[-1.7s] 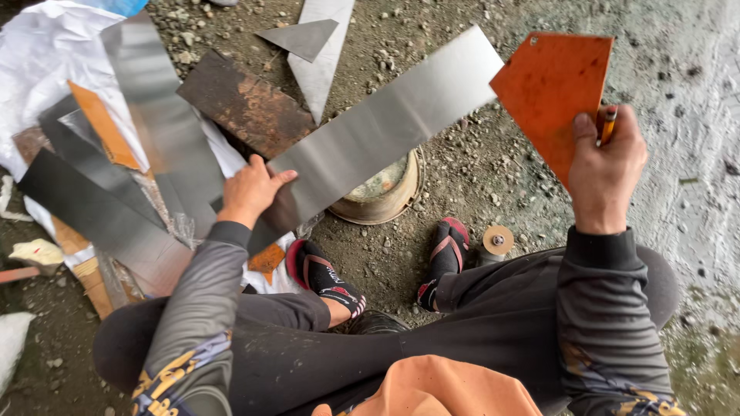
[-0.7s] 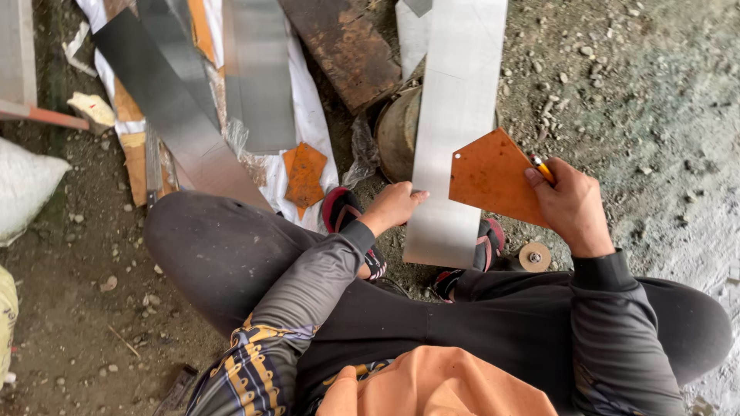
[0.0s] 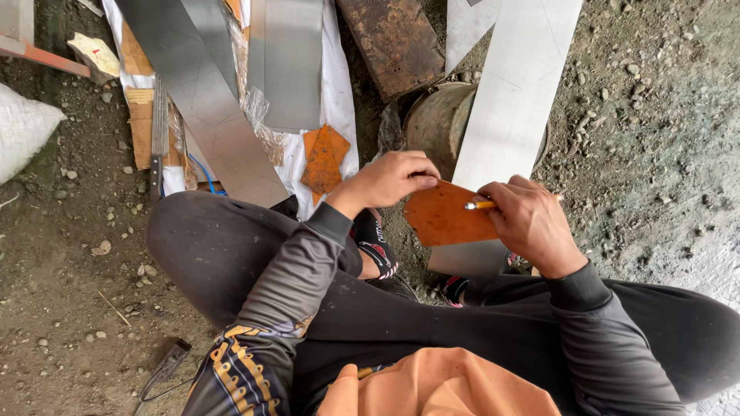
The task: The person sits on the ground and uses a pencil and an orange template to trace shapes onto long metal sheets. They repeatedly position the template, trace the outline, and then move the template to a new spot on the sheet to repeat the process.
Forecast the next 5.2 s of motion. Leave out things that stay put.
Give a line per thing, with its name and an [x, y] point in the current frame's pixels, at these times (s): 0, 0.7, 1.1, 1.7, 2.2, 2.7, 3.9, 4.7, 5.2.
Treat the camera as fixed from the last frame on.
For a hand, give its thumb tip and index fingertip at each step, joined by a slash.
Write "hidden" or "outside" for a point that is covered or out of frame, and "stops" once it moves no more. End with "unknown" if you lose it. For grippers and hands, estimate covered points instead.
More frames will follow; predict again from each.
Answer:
orange kite-shaped template: [449, 216] [364, 136] [382, 129] stops
orange kite-shaped template: [325, 158] [325, 158] [331, 139] [327, 147] [377, 179] [493, 255] [485, 172] [481, 170] [477, 171]
yellow pencil: [491, 205] [587, 184] [586, 185] [578, 187] [575, 196] [500, 232] [498, 184] [497, 172] [497, 174]
left hand: [438, 183]/[438, 176] [333, 147]/[334, 153] [338, 165]/[304, 164] [319, 152]/[317, 151] [259, 118]/[250, 113] [447, 205]/[439, 199] [453, 191]/[444, 177] [453, 209]/[446, 189] [450, 204]/[445, 183]
right hand: [490, 202]/[485, 196] [567, 162]/[564, 160] [570, 166]/[568, 160] [572, 177]/[572, 159] [576, 193]/[575, 174] [494, 233]/[496, 217] [489, 186]/[510, 191] [486, 186]/[501, 164] [485, 186]/[498, 166]

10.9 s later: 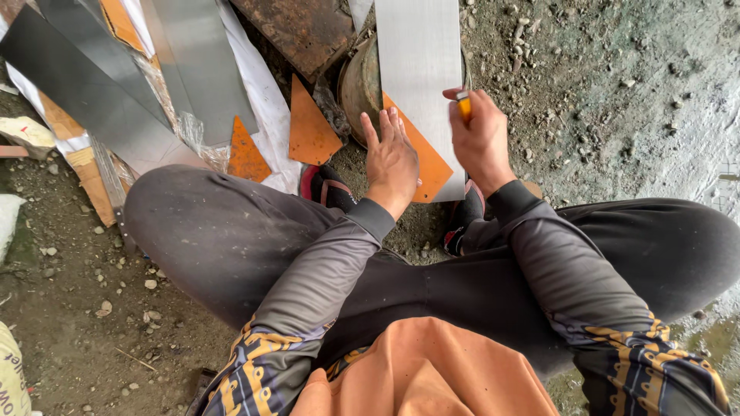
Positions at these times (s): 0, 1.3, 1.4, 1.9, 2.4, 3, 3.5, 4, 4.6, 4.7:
yellow pencil: [465, 107] [458, 143] [472, 165] [480, 204] [476, 202] [454, 233] [451, 232] [411, 246] [460, 185] [455, 192]
left hand: [414, 181]/[396, 119] [409, 161]/[402, 123] [407, 160]/[399, 127] [405, 162]/[398, 133] [409, 163]/[400, 135] [414, 161]/[402, 132] [414, 160]/[402, 132] [417, 157]/[404, 130] [405, 185]/[389, 117] [406, 188]/[391, 119]
right hand: [453, 106]/[451, 93] [444, 133]/[450, 138] [461, 155]/[468, 161] [469, 198]/[480, 194] [466, 197]/[475, 193] [443, 228]/[449, 226] [440, 228]/[447, 225] [400, 239]/[397, 221] [446, 194]/[448, 194] [443, 199]/[441, 198]

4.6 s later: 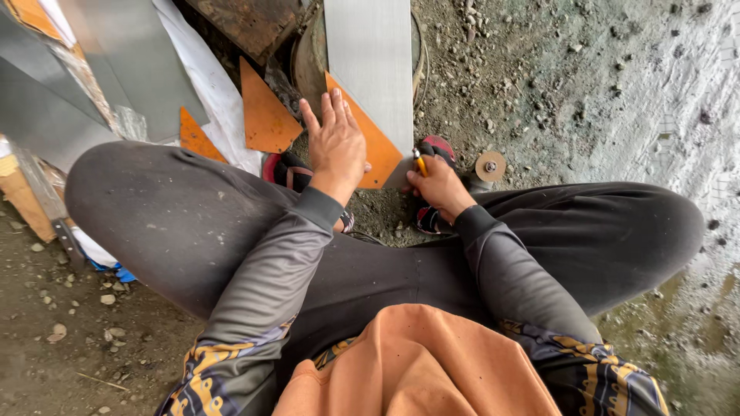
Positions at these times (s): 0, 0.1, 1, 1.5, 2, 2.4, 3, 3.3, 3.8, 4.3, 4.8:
long silver metal sheet: [371, 72] [375, 72] [368, 44] stops
orange kite-shaped template: [369, 141] [368, 145] [362, 83] [390, 99] [381, 102] [374, 88] stops
yellow pencil: [421, 164] [417, 171] [463, 159] [422, 131] [418, 132] [407, 125] [402, 132] stops
left hand: [366, 168]/[341, 101] [367, 171]/[343, 103] [347, 97]/[349, 92] [377, 130]/[382, 109] [392, 168]/[347, 120] [382, 150]/[353, 96] [384, 155]/[372, 101] stops
right hand: [409, 174]/[410, 174] [406, 179]/[404, 178] [443, 128]/[429, 150] [409, 139]/[420, 135] [404, 141]/[416, 137] [394, 131]/[407, 128] [393, 136]/[401, 138] [392, 139]/[402, 140] [391, 138]/[399, 144] stops

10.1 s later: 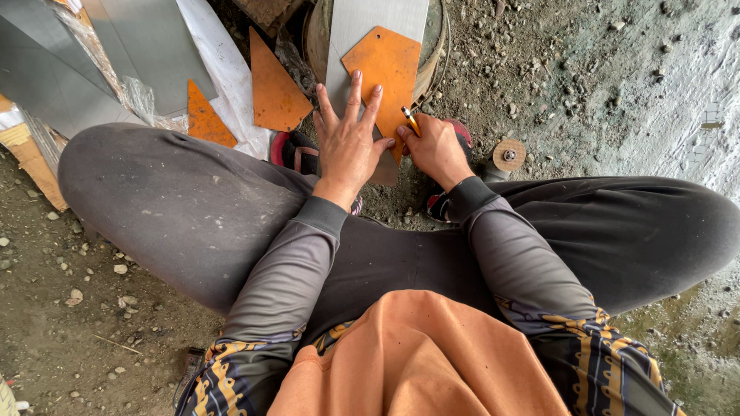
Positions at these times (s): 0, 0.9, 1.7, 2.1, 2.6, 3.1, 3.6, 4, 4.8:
yellow pencil: [412, 121] [412, 121] [412, 120] [412, 122] [431, 148] [403, 185] [400, 185] [398, 192] [474, 77]
right hand: [400, 128]/[410, 131] [400, 128]/[413, 132] [401, 128]/[414, 132] [399, 129]/[411, 136] [436, 131]/[427, 139] [393, 187]/[398, 177] [390, 187]/[393, 179] [389, 191]/[397, 189] [458, 75]/[469, 72]

